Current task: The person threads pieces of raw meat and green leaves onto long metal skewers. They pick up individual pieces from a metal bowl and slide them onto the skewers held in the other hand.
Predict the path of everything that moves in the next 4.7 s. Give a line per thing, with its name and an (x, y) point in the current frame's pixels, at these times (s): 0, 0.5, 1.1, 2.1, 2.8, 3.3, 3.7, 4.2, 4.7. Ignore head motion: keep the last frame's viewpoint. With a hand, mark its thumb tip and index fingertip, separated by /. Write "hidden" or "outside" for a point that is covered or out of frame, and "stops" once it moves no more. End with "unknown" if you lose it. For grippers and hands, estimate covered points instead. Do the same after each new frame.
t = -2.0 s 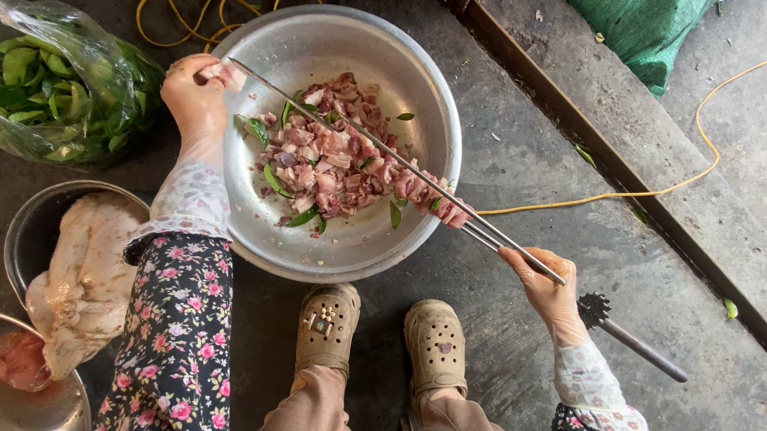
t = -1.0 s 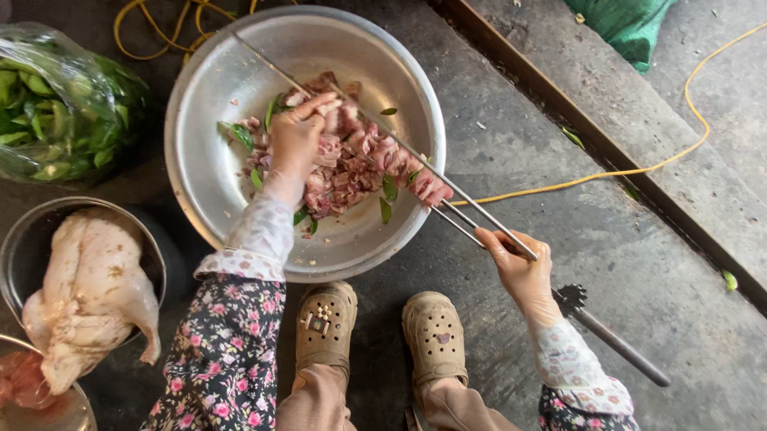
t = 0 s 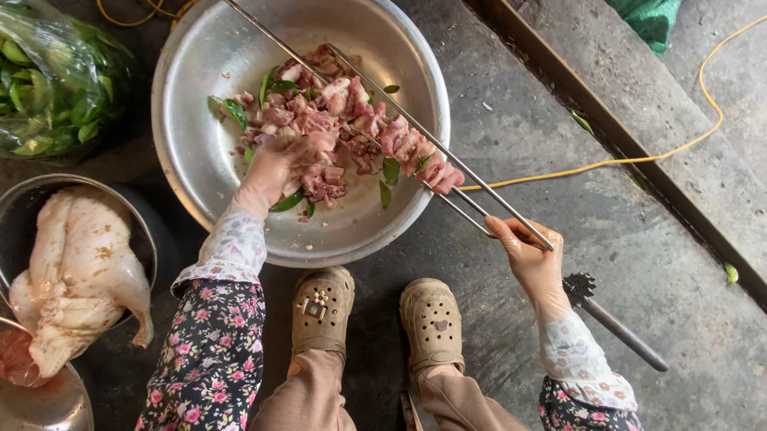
long pronged metal skewer: (448, 186) (452, 184) (457, 193) (452, 205) (447, 196) (450, 193) (453, 197) (449, 198) (437, 209)
raw meat piece: (316, 144) (271, 115) (223, 68) (205, 69) (290, 72) hidden hidden hidden hidden
raw meat piece: hidden hidden hidden hidden hidden (279, 75) (234, 64) (229, 64) (203, 68)
left hand: (307, 142)/(315, 149) (270, 130)/(275, 114) (212, 58)/(220, 54) (173, 28)/(190, 32) (273, 92)/(284, 93) (265, 81)/(268, 70) (213, 49)/(215, 43) (191, 46)/(193, 31) (163, 37)/(171, 34)
right hand: (491, 223)/(495, 229) (498, 222)/(501, 223) (502, 227)/(511, 222) (496, 238)/(505, 235) (490, 233)/(496, 235) (493, 228)/(497, 228) (496, 230)/(505, 224) (496, 230)/(505, 227) (492, 245)/(501, 244)

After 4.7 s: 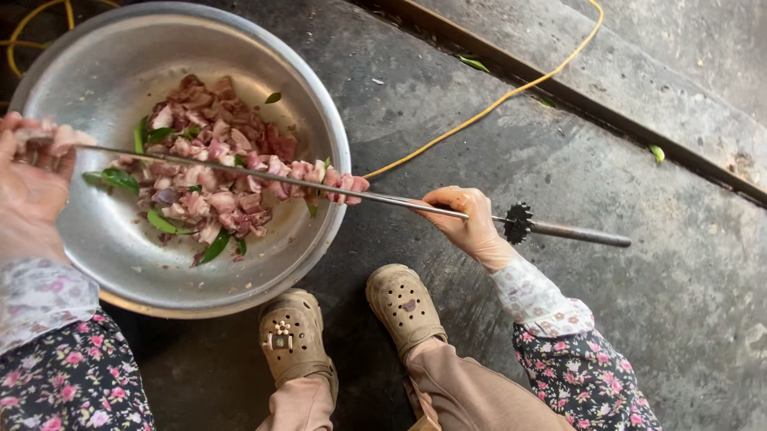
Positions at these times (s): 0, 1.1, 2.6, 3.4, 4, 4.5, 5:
long pronged metal skewer: (354, 192) (363, 176) (362, 172) (364, 168) (362, 165) (362, 163) (365, 168)
raw meat piece: (66, 138) (126, 125) hidden hidden hidden hidden hidden
raw meat piece: hidden hidden hidden hidden hidden (131, 153) (59, 115)
left hand: (2, 121)/(10, 114) (107, 162)/(113, 155) (230, 195)/(232, 189) (225, 209)/(231, 212) (236, 210)/(239, 205) (133, 159)/(129, 143) (39, 116)/(41, 103)
right hand: (416, 207)/(425, 202) (414, 191)/(424, 184) (415, 193)/(421, 195) (415, 191)/(422, 192) (416, 191)/(422, 193) (418, 185)/(424, 183) (419, 183)/(425, 177)

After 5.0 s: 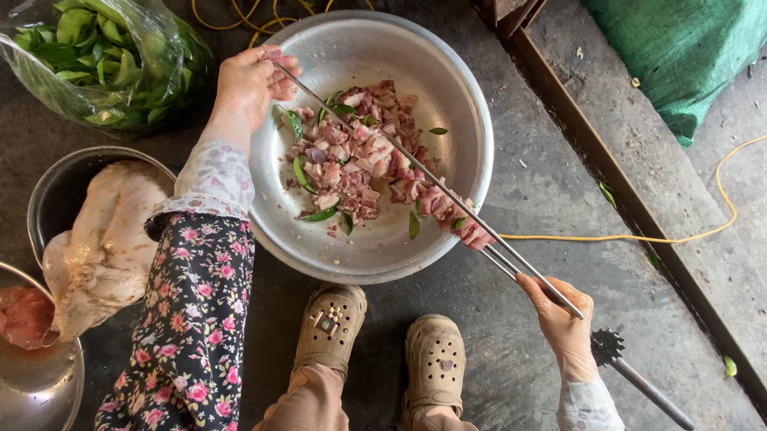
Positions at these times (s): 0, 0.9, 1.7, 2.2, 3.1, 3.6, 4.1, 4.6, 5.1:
raw meat piece: (284, 67) (319, 94) (291, 75) (289, 84) (357, 114) hidden hidden hidden hidden
raw meat piece: hidden hidden hidden hidden hidden hidden (330, 129) (275, 80) (274, 68)
left hand: (272, 61)/(280, 53) (328, 113)/(331, 101) (275, 61)/(279, 53) (277, 75)/(283, 58) (345, 120)/(343, 86) (340, 106)/(355, 108) (336, 101)/(341, 97) (264, 72)/(271, 57) (272, 64)/(281, 59)
right hand: (523, 281)/(530, 279) (521, 281)/(523, 280) (520, 283)/(528, 279) (518, 288)/(526, 286) (507, 284)/(515, 282) (512, 286)/(517, 284) (512, 286)/(515, 284) (517, 284)/(525, 279) (516, 284)/(525, 281)

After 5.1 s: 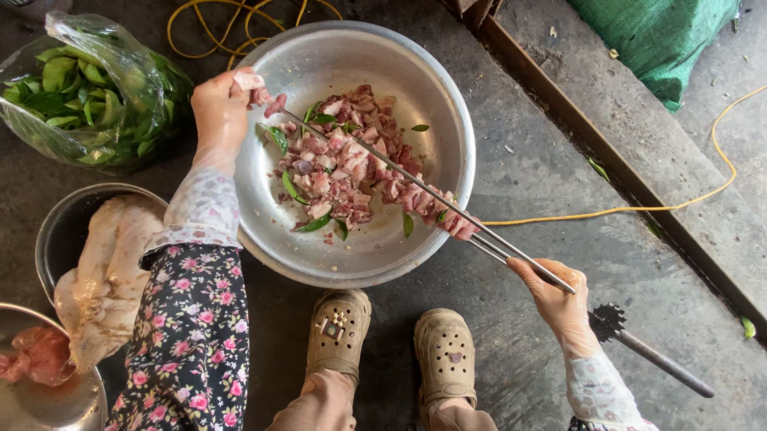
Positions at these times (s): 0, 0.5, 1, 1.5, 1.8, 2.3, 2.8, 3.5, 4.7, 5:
long pronged metal skewer: (470, 232) (469, 236) (450, 222) (417, 159) (388, 155) (401, 141) (402, 165) (402, 203) (464, 192) (491, 197)
raw meat piece: (251, 85) (264, 104) (331, 121) hidden hidden hidden hidden hidden hidden hidden
left hand: (248, 81)/(256, 75) (249, 84)/(256, 93) (321, 108)/(328, 123) (290, 56)/(304, 44) outside outside/(344, 76) outside outside/(87, 63) (287, 100)/(303, 114) (338, 95)/(341, 114)
right hand: (513, 266)/(522, 262) (512, 269)/(520, 265) (491, 255)/(495, 261) (460, 174)/(472, 186) (464, 154)/(484, 211) (527, 141)/(503, 179) (507, 161)/(489, 187) (492, 180)/(496, 209) (523, 200)/(531, 219) (545, 206)/(544, 223)

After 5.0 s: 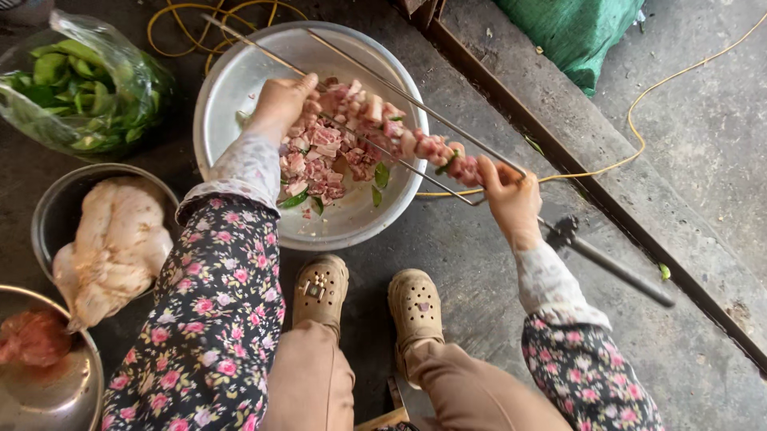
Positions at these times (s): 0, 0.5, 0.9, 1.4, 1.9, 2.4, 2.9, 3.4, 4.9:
long pronged metal skewer: (441, 156) (459, 177) (450, 188) (453, 195) (449, 199) (439, 195) (439, 199) (438, 186) (439, 190)
raw meat piece: hidden (317, 132) (277, 122) (249, 100) (250, 87) (264, 58) (263, 91) (343, 124) hidden
left hand: (314, 79)/(316, 96) (323, 134)/(325, 130) (276, 127)/(279, 111) (257, 98)/(251, 89) (254, 91)/(251, 75) (322, 112)/(330, 107) (248, 72)/(250, 78) (336, 126)/(347, 129) (238, 83)/(238, 79)
right hand: (481, 158)/(483, 174) (501, 194)/(498, 205) (493, 203)/(494, 209) (495, 206)/(497, 211) (477, 220)/(487, 216) (461, 220)/(473, 216) (470, 222)/(479, 216) (463, 210)/(473, 211) (471, 213)/(481, 207)

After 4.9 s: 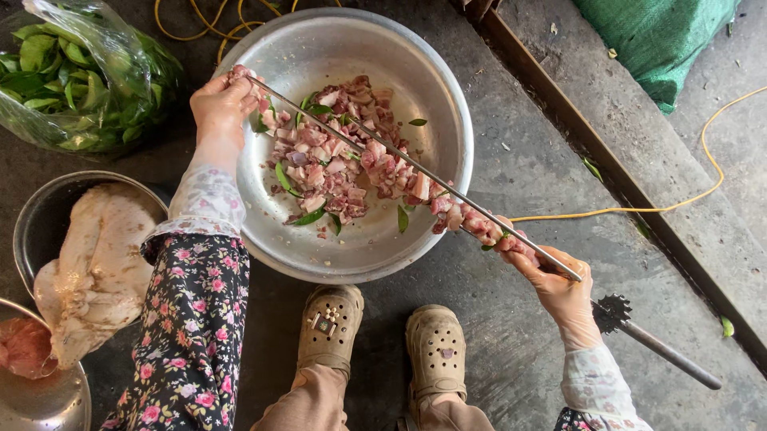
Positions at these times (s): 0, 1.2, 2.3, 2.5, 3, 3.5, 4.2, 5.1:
long pronged metal skewer: (477, 224) (474, 220) (475, 226) (474, 226) (469, 228) (466, 213) stops
raw meat piece: (243, 80) (308, 90) (290, 108) (291, 109) (296, 96) hidden hidden hidden
raw meat piece: hidden (284, 133) (252, 88) (251, 91) (257, 75) (359, 115) hidden hidden
left hand: (248, 78)/(249, 73) (288, 130)/(294, 134) (238, 74)/(237, 65) (243, 84)/(246, 72) (232, 55)/(241, 62) (341, 108)/(351, 110) (339, 181)/(337, 186) (295, 137)/(283, 129)
right hand: (515, 258)/(527, 250) (508, 255)/(517, 251) (508, 254)/(518, 245) (507, 256)/(516, 248) (504, 260)/(514, 252) (501, 252)/(513, 252) (504, 252)/(510, 249) (506, 253)/(516, 254)

